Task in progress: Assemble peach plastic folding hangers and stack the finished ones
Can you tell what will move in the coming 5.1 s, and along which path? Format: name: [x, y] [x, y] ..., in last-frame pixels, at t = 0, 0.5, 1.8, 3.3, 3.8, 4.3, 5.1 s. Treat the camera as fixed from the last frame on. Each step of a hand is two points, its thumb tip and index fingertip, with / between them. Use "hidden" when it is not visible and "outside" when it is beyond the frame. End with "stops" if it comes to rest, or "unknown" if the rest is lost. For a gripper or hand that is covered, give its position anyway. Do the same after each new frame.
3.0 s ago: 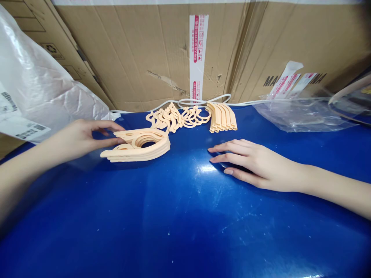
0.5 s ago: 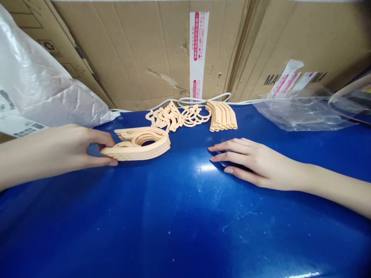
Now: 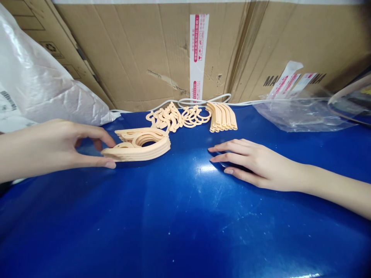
left hand: [117, 161]/[110, 148] [110, 134]/[107, 125] [106, 134]/[105, 122] unknown

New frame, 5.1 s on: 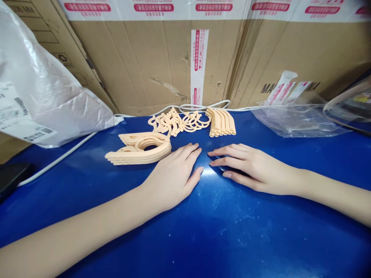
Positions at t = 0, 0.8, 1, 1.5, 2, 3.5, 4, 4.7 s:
long peach hanger arm: hidden hidden [231, 121] [234, 117] [236, 113] [213, 185] [219, 184] [214, 179]
long peach hanger arm: hidden hidden [228, 121] [231, 117] [233, 114] [213, 179] [217, 177] [211, 173]
right hand: [226, 176]/[211, 167] [237, 138]/[227, 130] [239, 120]/[237, 117] unknown

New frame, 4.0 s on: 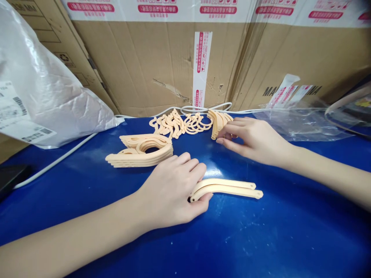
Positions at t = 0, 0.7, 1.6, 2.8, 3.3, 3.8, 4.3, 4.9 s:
peach hanger hook: hidden [196, 124] [193, 127] [191, 159] stops
left hand: [208, 191]/[197, 187] [202, 183]/[192, 179] [202, 186]/[187, 181] [203, 184]/[187, 180] [204, 186]/[187, 182] [203, 185]/[187, 183] [164, 111]/[153, 113] [163, 132]/[150, 133]
right hand: [220, 141]/[220, 141] [203, 124]/[204, 121] [199, 136]/[203, 138] [194, 168]/[195, 174] [192, 144]/[196, 145] [224, 162]/[218, 160] stops

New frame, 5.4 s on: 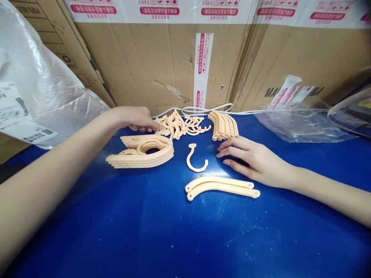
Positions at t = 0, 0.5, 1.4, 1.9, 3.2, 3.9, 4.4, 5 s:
small curved peach hanger clip: hidden [156, 127] [142, 128] hidden [220, 155] [226, 158] [219, 166] [218, 165]
small curved peach hanger clip: hidden [158, 122] [147, 120] hidden [223, 148] [228, 144] [228, 157] [230, 159]
left hand: [164, 134]/[151, 133] [160, 132]/[150, 132] [154, 133]/[138, 129] unknown
right hand: [228, 162]/[218, 160] [227, 163]/[218, 160] [228, 163]/[218, 160] [227, 163]/[218, 160] [232, 153]/[226, 157] [240, 142]/[232, 137] [238, 155]/[229, 155] [235, 164]/[225, 162]

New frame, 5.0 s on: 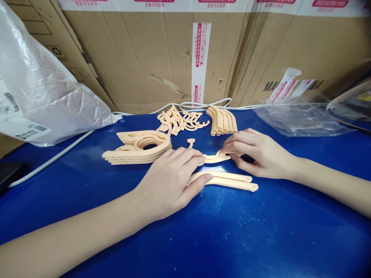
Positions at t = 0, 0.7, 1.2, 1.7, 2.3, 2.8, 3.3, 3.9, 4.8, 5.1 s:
long peach hanger arm: [222, 182] [222, 182] [222, 182] [222, 182] [222, 182] [222, 182] [222, 182] [222, 182] [222, 182] [221, 169]
long peach hanger arm: [219, 175] [219, 175] [219, 175] [219, 175] [219, 175] [219, 175] [219, 175] [219, 175] [219, 175] [217, 162]
peach hanger hook: [191, 153] [191, 153] [191, 153] [191, 153] [191, 153] [191, 153] [188, 159] [185, 157] [227, 197] [223, 166]
small curved peach hanger clip: [216, 159] [215, 151] stops
small curved peach hanger clip: [228, 153] [229, 144] stops
left hand: [210, 175]/[207, 164] [211, 177]/[208, 154] [212, 178]/[206, 155] [213, 180]/[205, 152] [213, 180]/[204, 150] [195, 162]/[201, 150] [186, 165]/[190, 162] [189, 170]/[188, 168] [220, 222]/[223, 213] [212, 199]/[208, 198]
right hand: [232, 158]/[223, 156] [231, 147]/[225, 146] [229, 149]/[224, 149] [237, 147]/[223, 146] [235, 147]/[220, 145] [238, 144]/[223, 141] [240, 144]/[224, 143] [235, 146]/[224, 144] [229, 177]/[225, 175] [232, 156]/[231, 155]

